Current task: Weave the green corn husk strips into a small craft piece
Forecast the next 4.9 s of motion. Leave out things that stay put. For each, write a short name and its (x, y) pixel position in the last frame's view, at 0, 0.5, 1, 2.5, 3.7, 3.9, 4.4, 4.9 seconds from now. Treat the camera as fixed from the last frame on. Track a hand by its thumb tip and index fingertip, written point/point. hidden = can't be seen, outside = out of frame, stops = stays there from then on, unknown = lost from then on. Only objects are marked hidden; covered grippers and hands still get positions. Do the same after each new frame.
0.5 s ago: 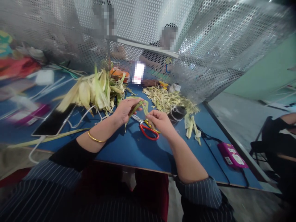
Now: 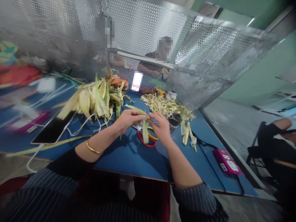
woven green corn husk strips: (145, 117) (143, 118) (142, 118) (145, 126) (142, 118) (144, 119) (146, 119) (142, 117)
left hand: (146, 116)/(146, 116) (146, 116)/(146, 119) (146, 117)/(145, 120) (150, 128)/(145, 135) (144, 113)/(147, 116) (144, 113)/(148, 117) (146, 119)/(148, 118) (146, 117)/(145, 114)
right hand: (149, 119)/(147, 117) (151, 119)/(150, 120) (151, 120)/(149, 121) (152, 119)/(154, 121) (136, 131)/(133, 130) (152, 120)/(151, 121) unknown

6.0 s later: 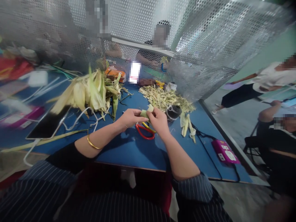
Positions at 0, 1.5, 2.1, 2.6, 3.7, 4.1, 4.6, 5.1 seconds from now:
woven green corn husk strips: (145, 113) (141, 111) (143, 113) (143, 117) (147, 124) (142, 112) (135, 103) (140, 110)
left hand: (147, 120)/(149, 118) (144, 114)/(140, 110) (146, 116)/(142, 114) unknown
right hand: (148, 112)/(151, 117) (150, 111)/(150, 118) (147, 114)/(148, 120) (145, 114)/(145, 117) (159, 105)/(156, 106) (148, 113)/(147, 113) (165, 107)/(163, 104) (138, 116)/(137, 122)

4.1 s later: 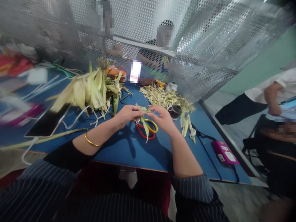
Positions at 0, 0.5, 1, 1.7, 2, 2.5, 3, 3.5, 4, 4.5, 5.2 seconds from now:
woven green corn husk strips: (143, 111) (136, 102) (141, 110) (141, 108) (139, 108) (138, 109) (140, 107) (139, 108) (143, 113) (146, 119) (144, 117)
left hand: (147, 113)/(145, 116) (140, 102)/(139, 105) (146, 110)/(145, 110) (145, 108)/(145, 109) (143, 106)/(142, 107) (142, 105)/(141, 106) (146, 110)/(144, 111) (144, 107)/(142, 111) (147, 109)/(146, 116) (150, 121)/(147, 128) (149, 115)/(145, 121)
right hand: (149, 113)/(148, 113) (166, 106)/(164, 103) (138, 116)/(137, 121) (138, 118)/(138, 120) (137, 122)/(138, 124) (135, 124)/(135, 128) (146, 113)/(145, 116) (149, 114)/(148, 119) (149, 110)/(148, 114) (146, 114)/(146, 118) (153, 107)/(153, 106)

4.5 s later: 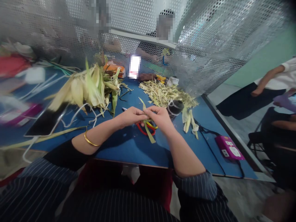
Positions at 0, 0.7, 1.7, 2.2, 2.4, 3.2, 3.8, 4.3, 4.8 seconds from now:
woven green corn husk strips: (145, 115) (143, 113) (139, 109) (145, 111) (145, 113) (143, 104) (140, 107) stops
left hand: (149, 117)/(146, 125) (148, 111)/(144, 117) (145, 107)/(143, 108) (148, 108)/(147, 116) (150, 113)/(147, 118) (145, 106)/(147, 105) (144, 106)/(143, 106) (139, 98)/(142, 103) (142, 106)/(140, 108)
right hand: (145, 110)/(145, 114) (152, 102)/(152, 102) (146, 108)/(147, 115) (147, 106)/(148, 111) (146, 107)/(147, 111) (138, 112)/(139, 119) (139, 114)/(139, 122) (146, 107)/(148, 107) (144, 112)/(145, 119)

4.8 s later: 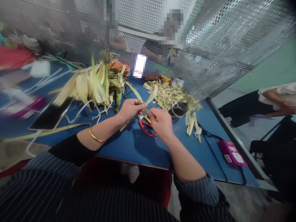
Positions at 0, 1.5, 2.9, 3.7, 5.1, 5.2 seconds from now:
left hand: (147, 106)/(145, 107) (147, 104)/(146, 105) (144, 101)/(144, 102) stops
right hand: (149, 112)/(150, 119) (152, 106)/(149, 114) (154, 108)/(152, 107) (141, 112)/(141, 118) (145, 112)/(145, 115) (141, 114)/(141, 119)

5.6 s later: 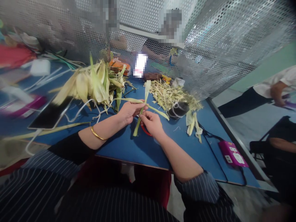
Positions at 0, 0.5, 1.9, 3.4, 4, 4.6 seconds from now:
woven green corn husk strips: (143, 107) (143, 108) (149, 117) (139, 106) (148, 109) (149, 109)
left hand: (146, 105)/(145, 101) (146, 106)/(145, 103) (152, 123)/(151, 127) (142, 99)/(145, 102) (151, 106)/(151, 107) (149, 111)/(154, 109)
right hand: (140, 115)/(143, 121) (139, 117)/(141, 123) (147, 110)/(147, 114) (140, 118)/(138, 115) (152, 107)/(152, 108) (153, 106)/(155, 110)

